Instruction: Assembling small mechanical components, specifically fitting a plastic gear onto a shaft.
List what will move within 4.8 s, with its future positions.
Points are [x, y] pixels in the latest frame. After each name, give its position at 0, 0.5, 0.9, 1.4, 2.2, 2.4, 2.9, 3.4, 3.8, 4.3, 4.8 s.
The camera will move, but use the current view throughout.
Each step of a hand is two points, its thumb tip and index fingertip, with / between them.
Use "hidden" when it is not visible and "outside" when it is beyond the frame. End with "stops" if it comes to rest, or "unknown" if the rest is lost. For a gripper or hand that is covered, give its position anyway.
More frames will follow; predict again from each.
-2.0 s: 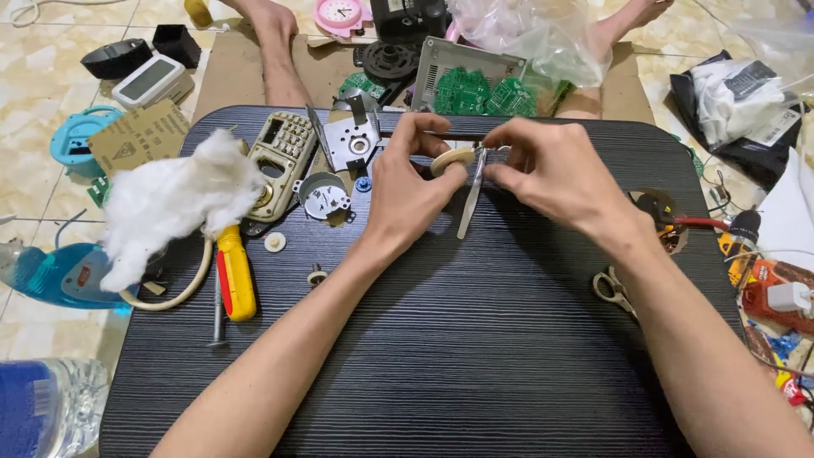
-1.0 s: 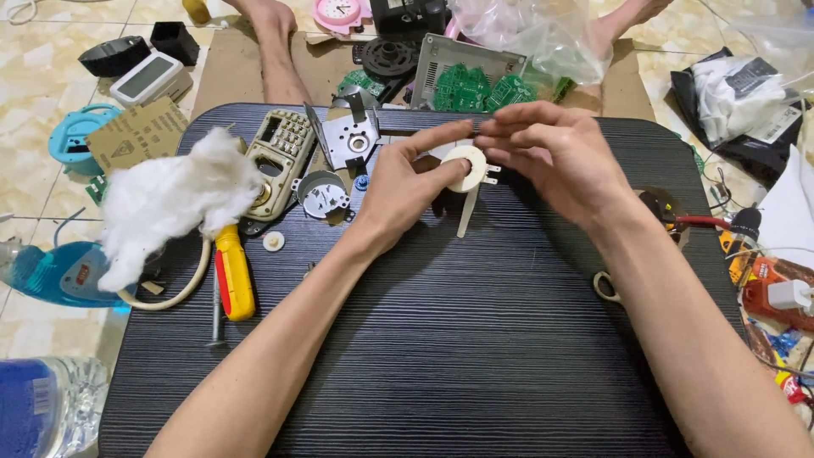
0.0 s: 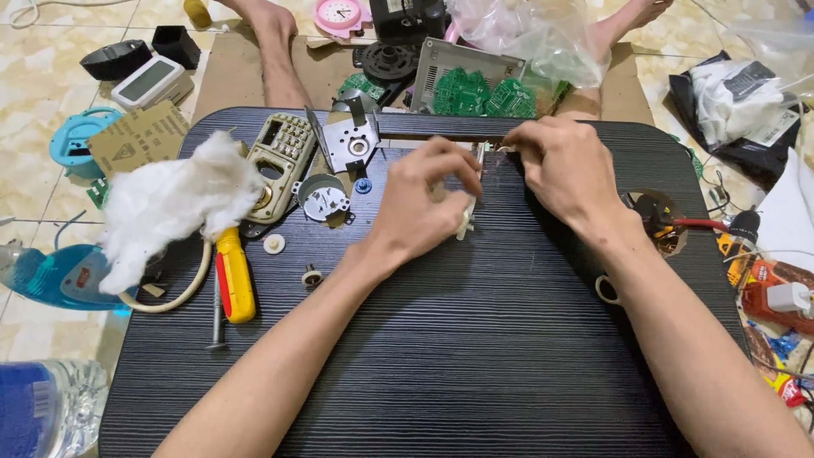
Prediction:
cream plastic coil spool: [466, 214] [456, 219] [439, 215] [434, 224] hidden hidden hidden hidden hidden hidden hidden
metal tweezers: [476, 188] [464, 174] [458, 187] [448, 193] [415, 166] [402, 141] [437, 189] [447, 178] [409, 203] hidden hidden
left hand: [457, 195]/[479, 192] [451, 220]/[469, 216] [438, 217]/[459, 217] [418, 204]/[438, 214] [446, 212]/[417, 206] [427, 183]/[414, 162] [408, 191]/[423, 170] [397, 207]/[417, 175] [377, 227]/[382, 224] [461, 183]/[464, 167] [462, 174]/[468, 146]
right hand: [526, 144]/[510, 143] [495, 142]/[492, 144] [511, 146]/[512, 163] [500, 204]/[477, 166] [486, 139]/[483, 143] [502, 141]/[499, 142] [514, 139]/[510, 141] [535, 124]/[527, 129] [544, 116]/[538, 117] [485, 143]/[478, 137] [550, 142]/[538, 130]

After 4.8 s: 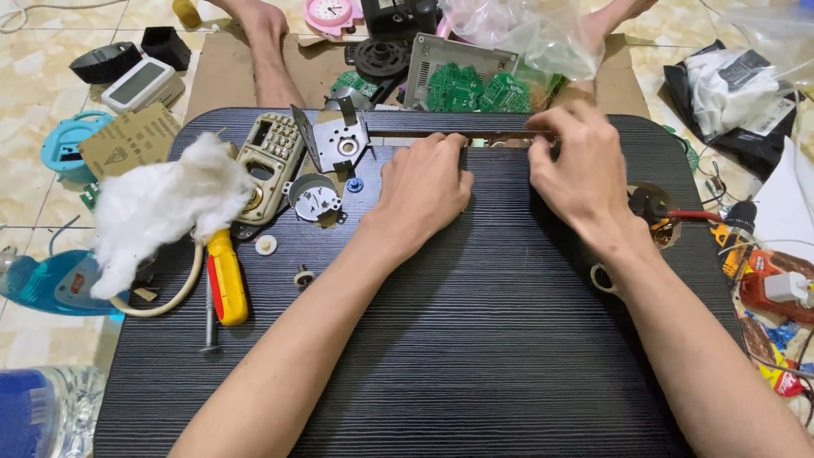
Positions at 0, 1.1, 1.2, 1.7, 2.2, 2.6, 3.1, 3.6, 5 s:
cream plastic coil spool: hidden hidden hidden [445, 177] [439, 151] [427, 149] [414, 150] [416, 161] [439, 146]
metal tweezers: hidden hidden hidden hidden [425, 225] [425, 225] [425, 225] [485, 194] hidden
left hand: [453, 173]/[459, 144] [443, 182]/[459, 147] [445, 177]/[460, 147] [451, 136]/[449, 147] [428, 117]/[437, 125] [420, 110]/[434, 116] [405, 105]/[420, 109] [404, 134]/[425, 114] [436, 145]/[431, 118]
right hand: [540, 140]/[528, 127] [533, 149]/[533, 137] [504, 178]/[501, 169] [498, 134]/[495, 127] [441, 225]/[437, 222] [434, 242]/[438, 233] [463, 226]/[464, 229] [478, 204]/[488, 204] [493, 143]/[487, 175]

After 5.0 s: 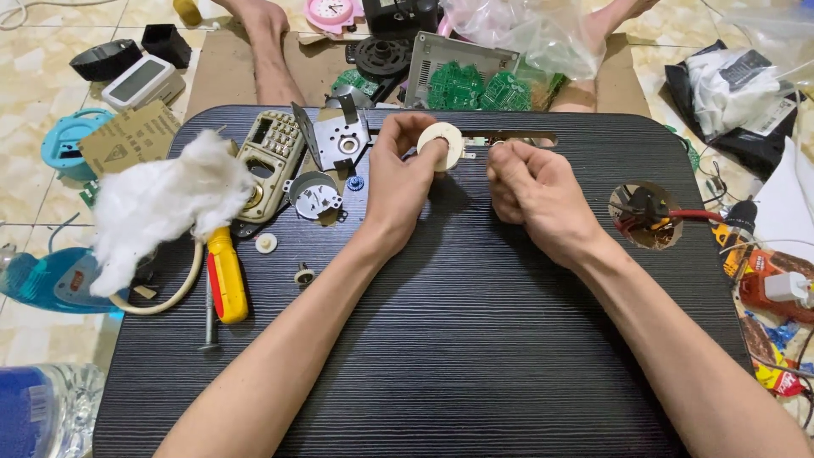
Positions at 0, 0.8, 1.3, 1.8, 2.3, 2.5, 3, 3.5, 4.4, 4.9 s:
cream plastic coil spool: [440, 145] [449, 154] [449, 151] [457, 150] [445, 151] [448, 148] [450, 149] [442, 150] [432, 145] [439, 149]
left hand: [437, 144]/[432, 117] [457, 155]/[451, 124] [459, 143]/[456, 123] [469, 159]/[457, 120] [462, 159]/[454, 123] [465, 162]/[460, 133] [462, 161]/[458, 128] [453, 161]/[451, 120] [451, 155]/[443, 119] [448, 160]/[448, 127]
right hand: [494, 142]/[488, 174] [549, 99]/[545, 114] [490, 128]/[482, 134] [540, 119]/[520, 124] [519, 116]/[507, 125] [458, 169]/[466, 153] [540, 117]/[523, 114] [510, 124]/[503, 126] [469, 182]/[469, 187] [560, 88]/[542, 103]

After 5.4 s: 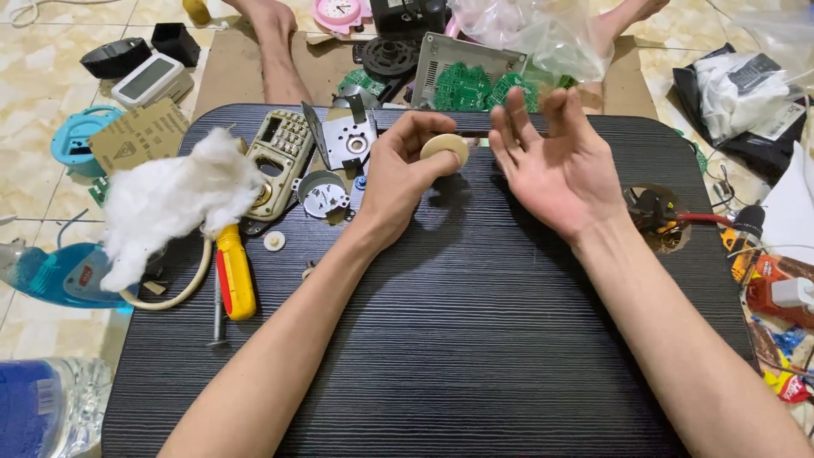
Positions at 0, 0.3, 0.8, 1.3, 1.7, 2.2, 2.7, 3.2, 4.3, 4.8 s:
left hand: [462, 161]/[458, 124] [457, 159]/[453, 121] [461, 163]/[459, 126] [460, 159]/[454, 121] [458, 158]/[451, 121] [461, 156]/[454, 122] [454, 150]/[443, 117] [455, 153]/[447, 117] [458, 152]/[448, 121] [459, 159]/[456, 135]
right hand: [575, 90]/[557, 91] [508, 121]/[490, 134] [588, 89]/[570, 90] [528, 128]/[507, 133] [538, 101]/[520, 108] [564, 86]/[545, 84] [488, 158]/[474, 169] [516, 118]/[495, 124] [551, 112]/[529, 112] [543, 102]/[522, 110]

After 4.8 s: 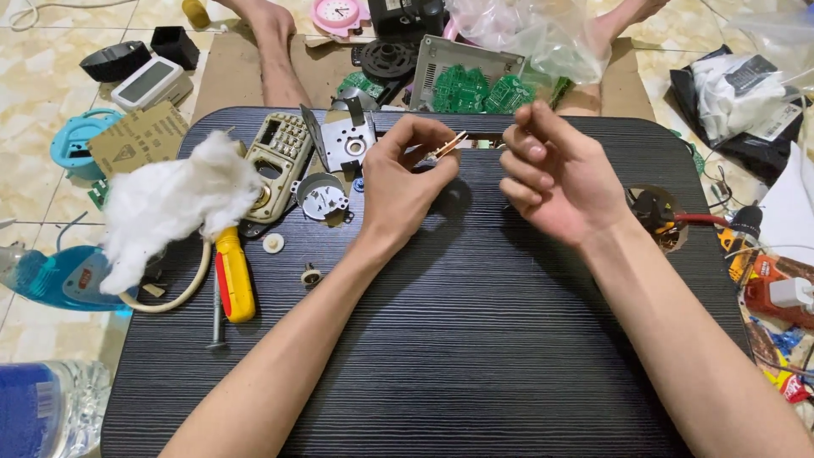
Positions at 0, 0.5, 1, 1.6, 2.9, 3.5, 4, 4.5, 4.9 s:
right hand: [541, 102]/[520, 110] [463, 154]/[464, 160] [577, 93]/[566, 90] [517, 120]/[494, 125] [472, 166]/[482, 155] [520, 102]/[504, 114] [555, 91]/[524, 94] [486, 144]/[496, 139] [577, 73]/[545, 95]

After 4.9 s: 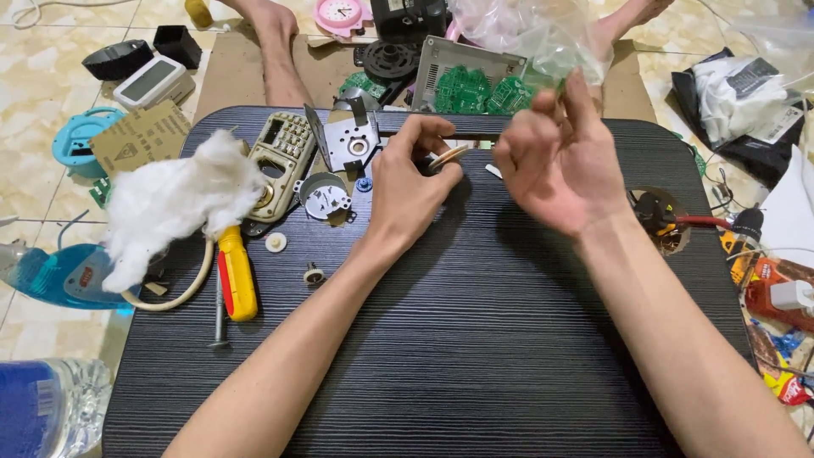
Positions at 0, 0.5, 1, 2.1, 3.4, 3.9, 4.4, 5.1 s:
cream plastic coil spool: [449, 156] [451, 158] [448, 154] [455, 152] [435, 112] [420, 112] [460, 171] [482, 230]
left hand: [453, 170]/[454, 132] [457, 171]/[459, 135] [450, 169]/[452, 131] [456, 156]/[453, 132] [430, 125]/[437, 123] [412, 118]/[421, 119] [472, 144]/[459, 179] [491, 162]/[467, 86]
right hand: [580, 73]/[549, 96] [499, 112]/[514, 121] [471, 169]/[478, 139] [570, 71]/[550, 82] [452, 158]/[449, 144] [501, 128]/[484, 130] [523, 105]/[509, 103] [479, 122]/[456, 125]

